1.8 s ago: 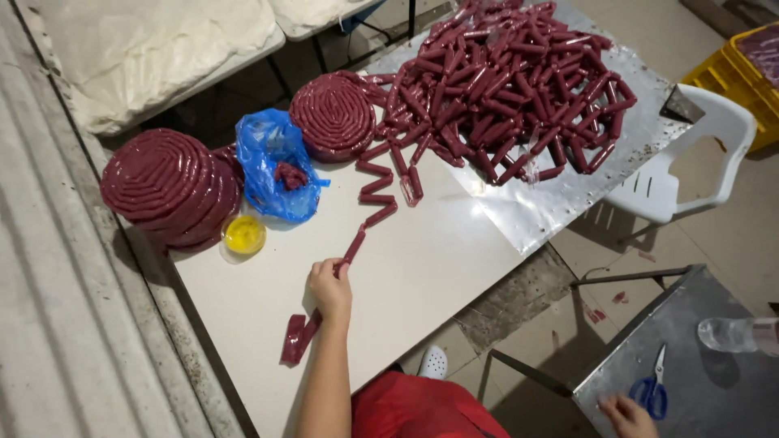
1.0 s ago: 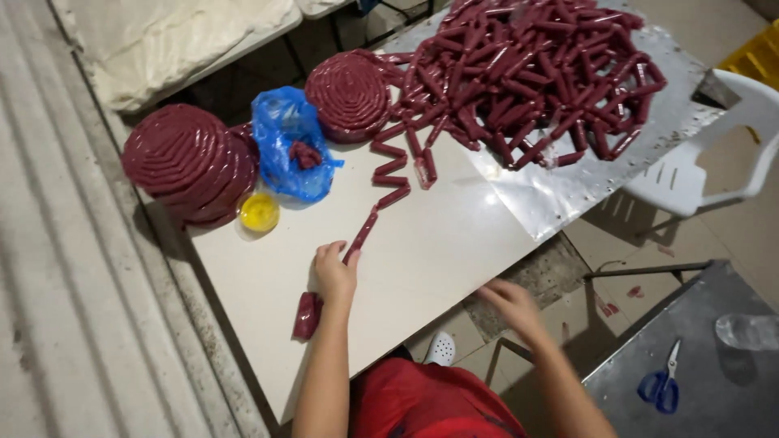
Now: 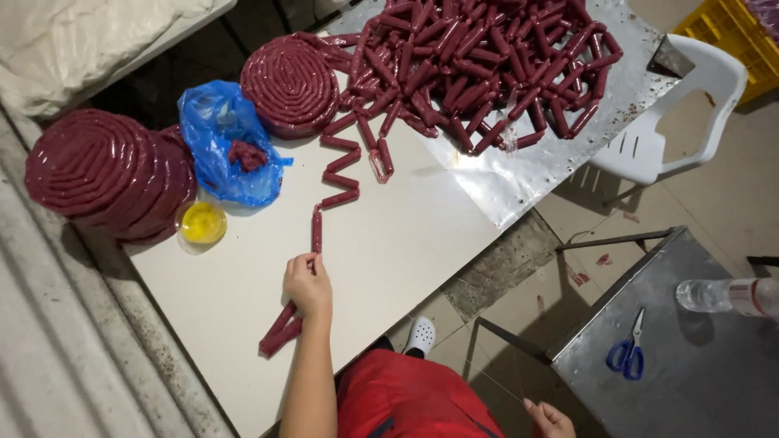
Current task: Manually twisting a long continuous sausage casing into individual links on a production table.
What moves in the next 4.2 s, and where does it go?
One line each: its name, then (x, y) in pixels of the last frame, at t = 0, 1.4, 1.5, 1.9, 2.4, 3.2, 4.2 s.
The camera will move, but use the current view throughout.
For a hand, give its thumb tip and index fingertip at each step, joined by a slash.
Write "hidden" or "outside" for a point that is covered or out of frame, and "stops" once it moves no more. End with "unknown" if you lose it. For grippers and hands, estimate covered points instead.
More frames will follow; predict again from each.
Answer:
dark red sausage strand being linked: (319, 209) (310, 211) (312, 209) (306, 210) (322, 220) (325, 227) (319, 209)
left hand: (316, 255)/(314, 256) (314, 252)/(305, 253) (307, 246)/(303, 247) (367, 340)/(376, 328) (320, 245)/(318, 246) (271, 347)/(263, 342) (326, 235)/(324, 235)

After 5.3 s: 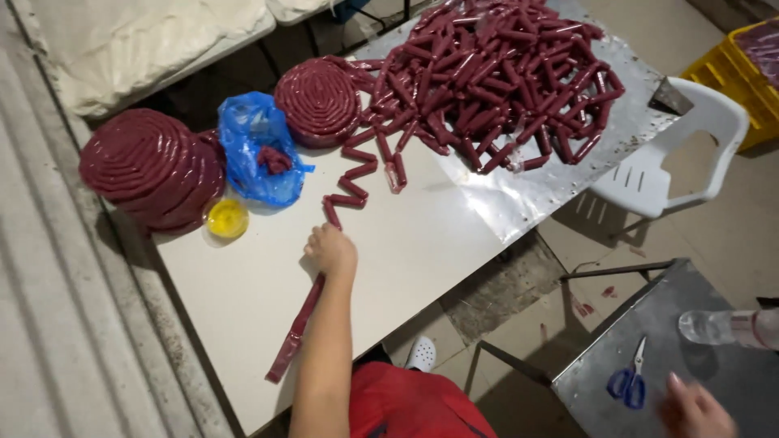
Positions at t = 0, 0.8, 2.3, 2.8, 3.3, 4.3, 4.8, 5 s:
dark red sausage strand being linked: (331, 214) (339, 220) (342, 224) (324, 227) (342, 238) (344, 234) (348, 241) (347, 241)
left hand: (337, 241)/(331, 235) (321, 318)/(283, 318) (332, 278)/(329, 279) (345, 277)/(331, 279) (337, 274)/(330, 274) (326, 268)/(325, 267) (306, 357)/(283, 348) (326, 282)/(312, 279)
right hand: (684, 403)/(682, 399) (373, 337)/(362, 336) (531, 416)/(557, 437) unknown

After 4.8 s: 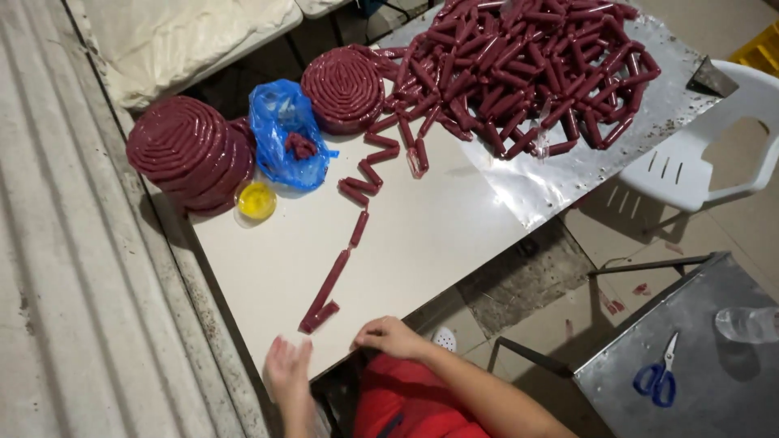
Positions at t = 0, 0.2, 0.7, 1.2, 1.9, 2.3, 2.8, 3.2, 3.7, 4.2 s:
dark red sausage strand being linked: (360, 224) (359, 224) (361, 219) (358, 210) (361, 183) (396, 152) (395, 163) (398, 168) (380, 181) (394, 173)
left hand: (318, 334)/(297, 326) (339, 264)/(325, 261) (344, 247)/(343, 247) (351, 249)/(348, 247) (351, 229)/(351, 230) (384, 180)/(382, 181) (378, 249)/(368, 234) (325, 261)/(320, 250) (374, 325)/(380, 307) (371, 231)/(357, 223)
right hand: (363, 328)/(358, 332) (451, 291)/(440, 287) (652, 409)/(650, 430) (463, 215)/(469, 219) (433, 117)/(440, 120) (563, 54)/(579, 67) (645, 371)/(646, 385) (606, 361)/(607, 373) (370, 294)/(376, 300) (512, 290)/(510, 287)

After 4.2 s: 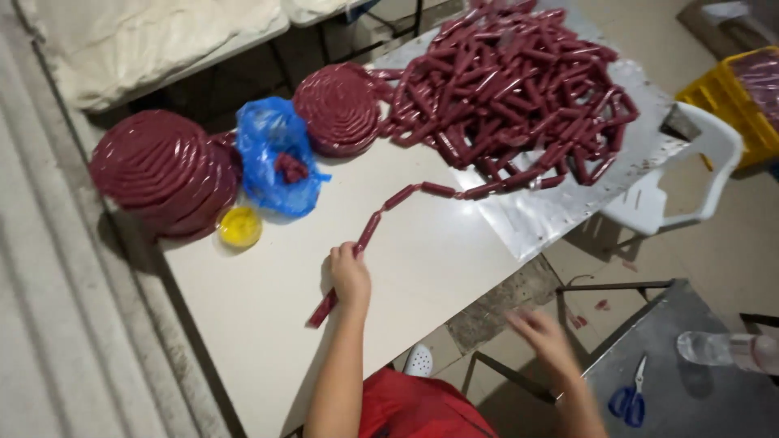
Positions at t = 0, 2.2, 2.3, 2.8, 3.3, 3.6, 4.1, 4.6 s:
dark red sausage strand being linked: (397, 198) (394, 201) (400, 198) (381, 202) (387, 195) stops
left hand: (366, 254)/(351, 245) (373, 249)/(363, 248) (363, 243)/(358, 243) (372, 331)/(366, 313) (370, 230)/(361, 230) (396, 268)/(387, 258) (352, 261)/(335, 257) (392, 267)/(376, 254)

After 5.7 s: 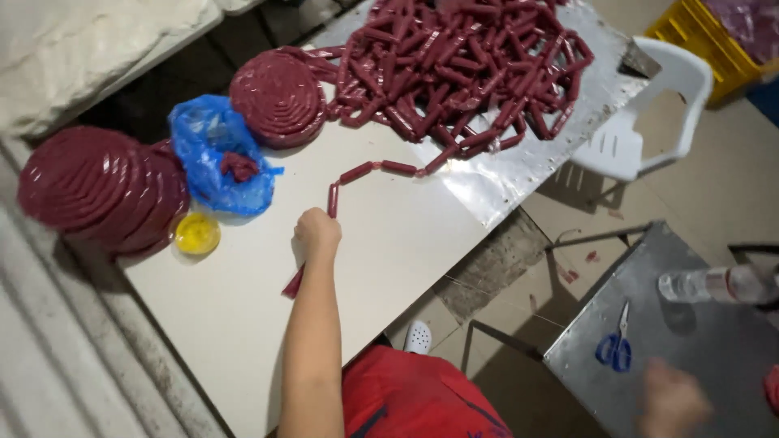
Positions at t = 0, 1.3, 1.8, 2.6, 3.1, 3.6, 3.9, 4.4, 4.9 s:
dark red sausage strand being linked: (351, 175) (338, 181) (338, 181) (338, 181) (343, 178) (344, 174) (345, 178) (343, 179) (329, 197)
left hand: (332, 225)/(326, 226) (355, 308)/(356, 303) (323, 288)/(289, 282) (335, 321)/(326, 309) (323, 263)/(324, 259) (332, 263)/(333, 265) (333, 264)/(330, 266) (327, 263)/(322, 263) (302, 308)/(296, 317)
right hand: (648, 355)/(652, 380) (458, 370)/(466, 373) (384, 311)/(378, 313) (356, 305)/(348, 309) (500, 336)/(521, 350) (495, 378)/(518, 400) (519, 408)/(536, 432) (544, 406)/(550, 415) (530, 359)/(538, 373)

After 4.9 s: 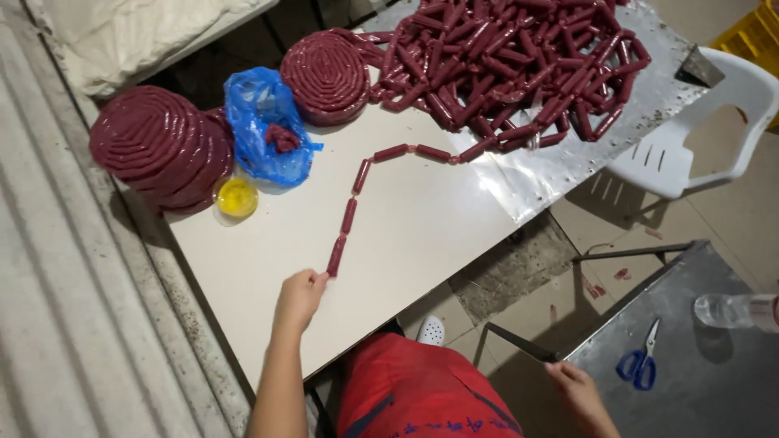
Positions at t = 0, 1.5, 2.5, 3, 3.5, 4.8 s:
dark red sausage strand being linked: (363, 174) (363, 175) (363, 173) (365, 173) (371, 188) (372, 173)
left hand: (326, 278)/(319, 287) (379, 267)/(366, 262) (368, 229)/(354, 232) (368, 265)/(351, 245) (333, 292)/(333, 286) (302, 256)/(302, 251)
right hand: (545, 362)/(553, 377) (452, 326)/(462, 338) (559, 333)/(556, 337) (595, 358)/(595, 366) (577, 334)/(582, 335) (375, 237)/(372, 235)

